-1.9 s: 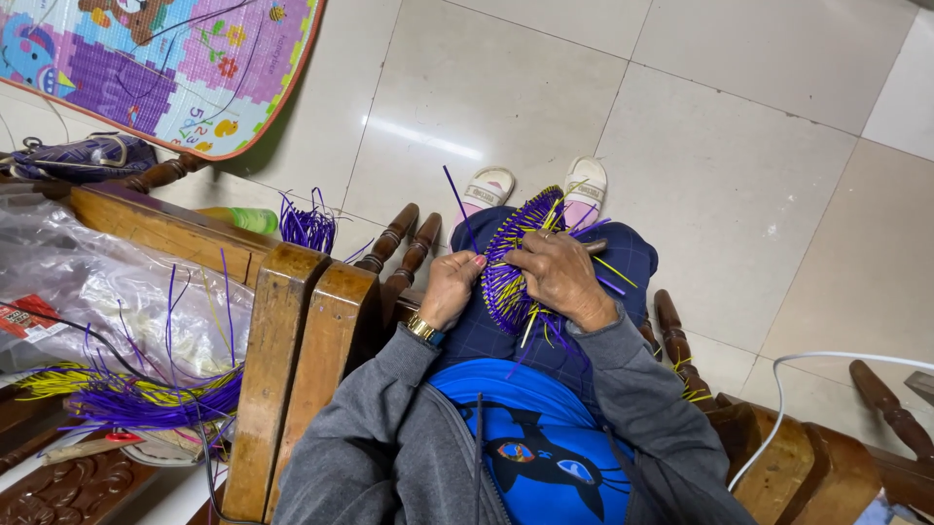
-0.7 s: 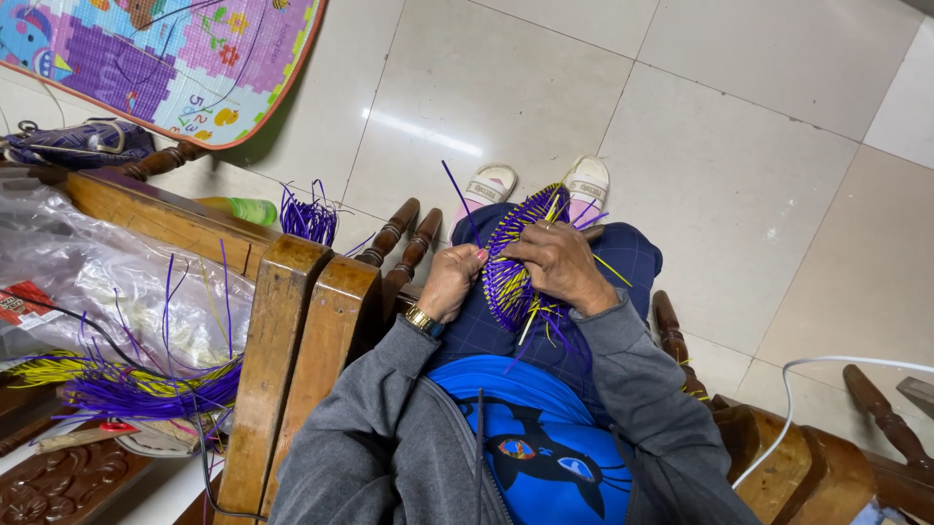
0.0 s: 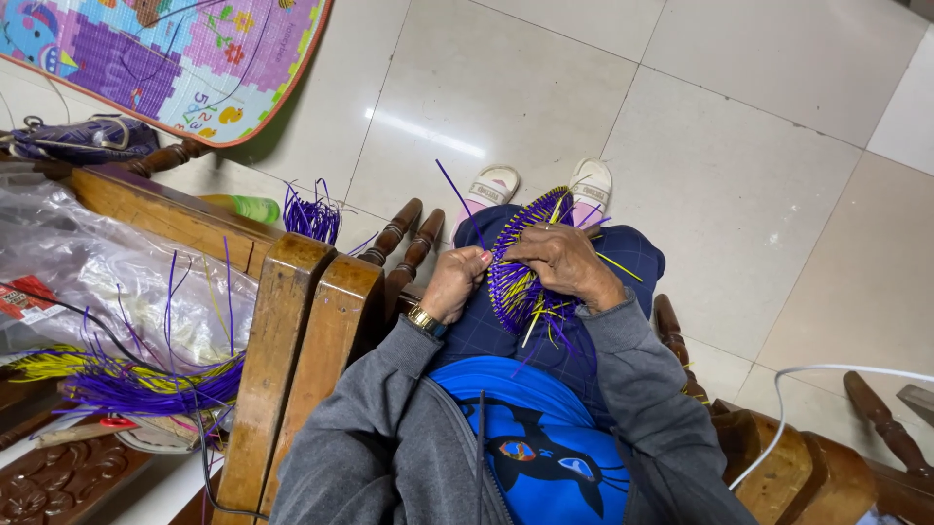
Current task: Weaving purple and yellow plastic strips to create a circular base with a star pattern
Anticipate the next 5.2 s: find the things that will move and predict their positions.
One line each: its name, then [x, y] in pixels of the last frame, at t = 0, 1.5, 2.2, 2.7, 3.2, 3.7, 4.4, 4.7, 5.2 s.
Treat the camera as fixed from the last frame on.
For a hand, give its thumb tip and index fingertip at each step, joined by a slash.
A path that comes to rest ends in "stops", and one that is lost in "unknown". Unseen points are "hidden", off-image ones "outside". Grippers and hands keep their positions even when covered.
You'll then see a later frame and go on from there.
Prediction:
thin metal weaving awl: [588, 233] [581, 240] [584, 245] [580, 243] [590, 244] [600, 244] [611, 255] [661, 258] [670, 268]
left hand: [489, 251]/[484, 269] [496, 248]/[491, 264] [488, 274]/[491, 269] [488, 267]/[487, 267] [489, 265]/[485, 259] [506, 273]/[490, 243] stops
right hand: [526, 255]/[504, 258] [508, 256]/[510, 260] [511, 256]/[512, 258] [510, 259]/[508, 262] [511, 257]/[506, 259] [536, 257]/[513, 253] [554, 264]/[518, 260] [599, 259]/[561, 254] [602, 268]/[570, 257]

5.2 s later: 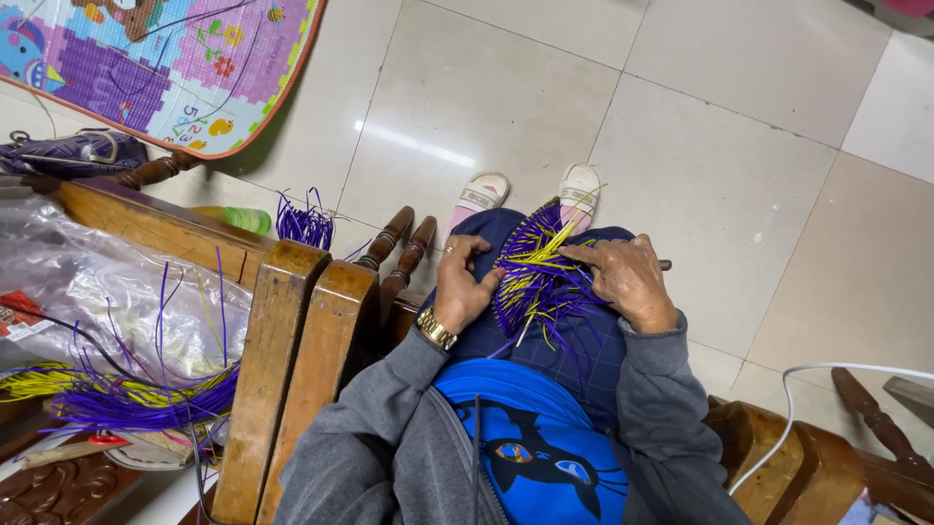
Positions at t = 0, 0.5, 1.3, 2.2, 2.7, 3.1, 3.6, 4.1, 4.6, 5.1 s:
thin metal weaving awl: [661, 264] [641, 230] hidden hidden hidden hidden hidden hidden hidden hidden
left hand: [503, 268]/[488, 246] [501, 252]/[502, 257] [489, 255]/[495, 264] [486, 255]/[492, 264] [495, 255]/[498, 253] [492, 205]/[508, 202] [479, 270]/[485, 266] [471, 266]/[480, 264] [483, 264]/[489, 266] [495, 262]/[492, 264]
right hand: [595, 265]/[564, 255] [638, 236]/[634, 212] [545, 263]/[518, 256] [526, 254]/[512, 257] [513, 259]/[514, 264] [511, 258]/[513, 260] [513, 258]/[512, 256] [513, 260]/[512, 259] [513, 258]/[510, 260] [533, 259]/[509, 257]

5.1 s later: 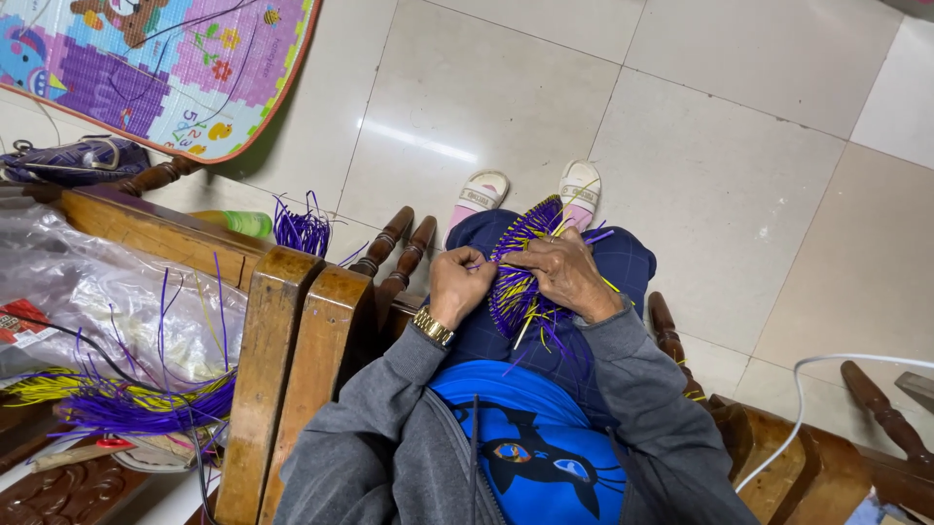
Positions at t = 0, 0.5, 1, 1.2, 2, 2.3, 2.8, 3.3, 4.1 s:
purple and yellow woven disc with star: [524, 268] [524, 270] [529, 276] [525, 272] [525, 267] [519, 271] [515, 275] [512, 277] [502, 278]
left hand: [491, 266]/[488, 267] [490, 265]/[487, 265] [496, 271]/[482, 264] [499, 264]/[484, 260] [501, 263]/[494, 247] [490, 279]/[485, 252] [485, 274]/[493, 264] [481, 278]/[485, 273] [471, 272]/[464, 262]
right hand: [528, 263]/[504, 261] [540, 263]/[506, 262] [537, 262]/[510, 261] [543, 258]/[511, 260] [543, 261]/[542, 249] [510, 267]/[516, 258] [509, 268]/[516, 267] [505, 272]/[508, 273] [495, 274]/[499, 268]

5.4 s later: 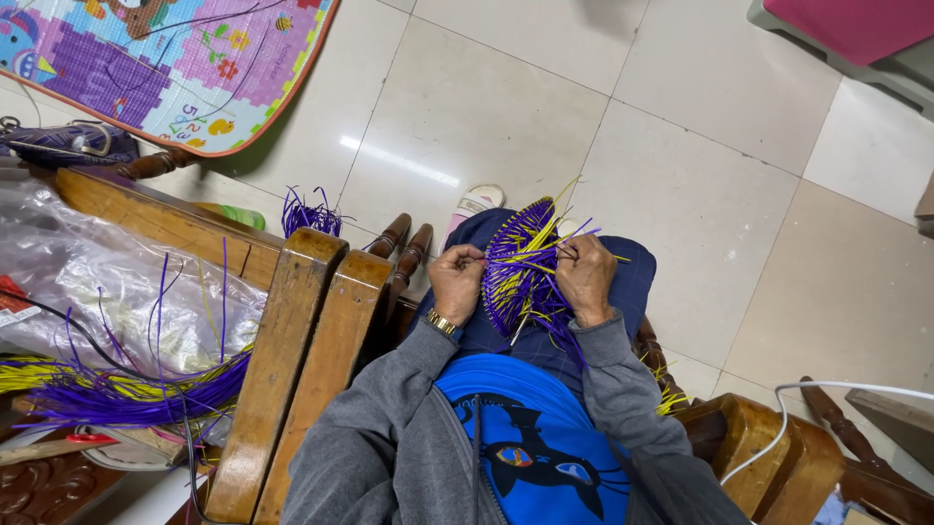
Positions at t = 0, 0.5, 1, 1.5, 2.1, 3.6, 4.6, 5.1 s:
left hand: [480, 262]/[483, 253] [482, 260]/[474, 243] [467, 240]/[486, 247] [472, 251]/[477, 252] [456, 271]/[466, 275] [472, 290]/[471, 283] [476, 303]/[476, 290] [479, 293]/[478, 285]
right hand: [561, 244]/[565, 254] [562, 242]/[565, 248] [545, 244]/[552, 240] [530, 248]/[549, 240] [499, 272]/[502, 263] [494, 275]/[494, 247] stops

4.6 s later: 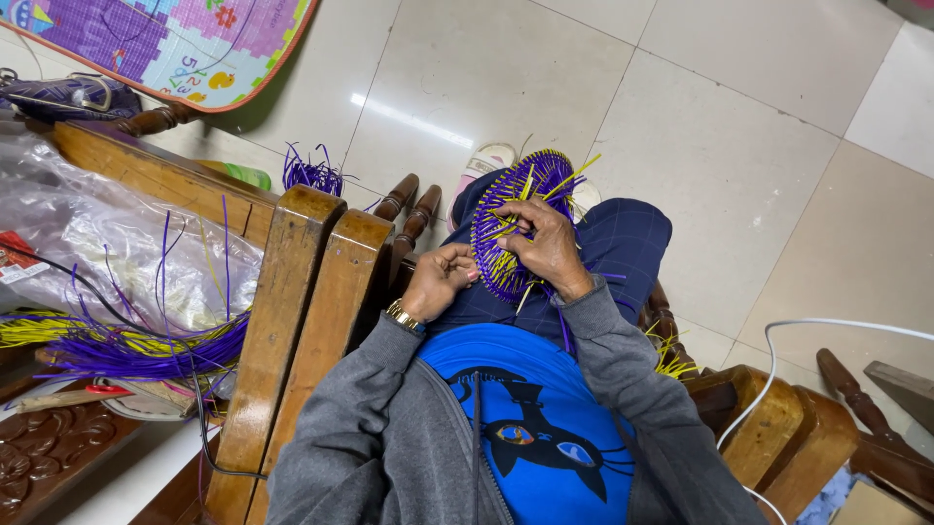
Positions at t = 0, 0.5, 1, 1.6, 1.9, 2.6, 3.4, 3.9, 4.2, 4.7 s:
left hand: [480, 269]/[479, 255] [483, 259]/[481, 250] [485, 274]/[480, 246] stops

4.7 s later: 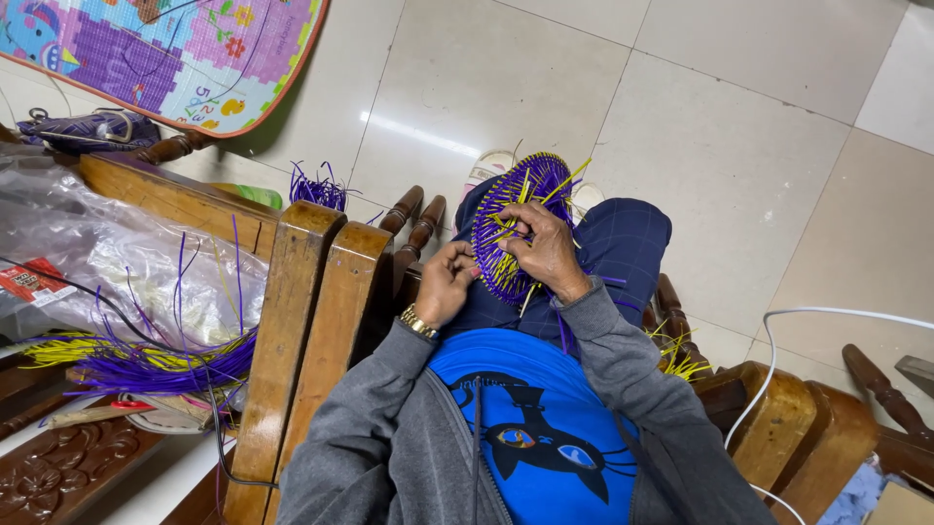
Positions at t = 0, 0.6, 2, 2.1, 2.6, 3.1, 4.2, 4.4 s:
purple and yellow woven disc with star: [520, 227] [519, 229] [554, 255] [560, 264] [590, 261] [603, 243] [593, 254] [598, 249]
thin metal weaving awl: hidden hidden hidden hidden [742, 242] hidden [718, 262] [722, 265]
left hand: [476, 267]/[475, 249] [475, 265]/[473, 249] [515, 234]/[476, 188] [513, 244]/[490, 214] [514, 232]/[520, 233] [509, 228]/[518, 230] [522, 221]/[539, 219] [518, 225]/[535, 220]
right hand: [499, 242]/[501, 217] [500, 239]/[501, 215] [668, 190]/[658, 181] [666, 190]/[658, 180] [743, 236]/[699, 237] [676, 269]/[697, 249] [688, 257]/[669, 254] [667, 255]/[668, 250]

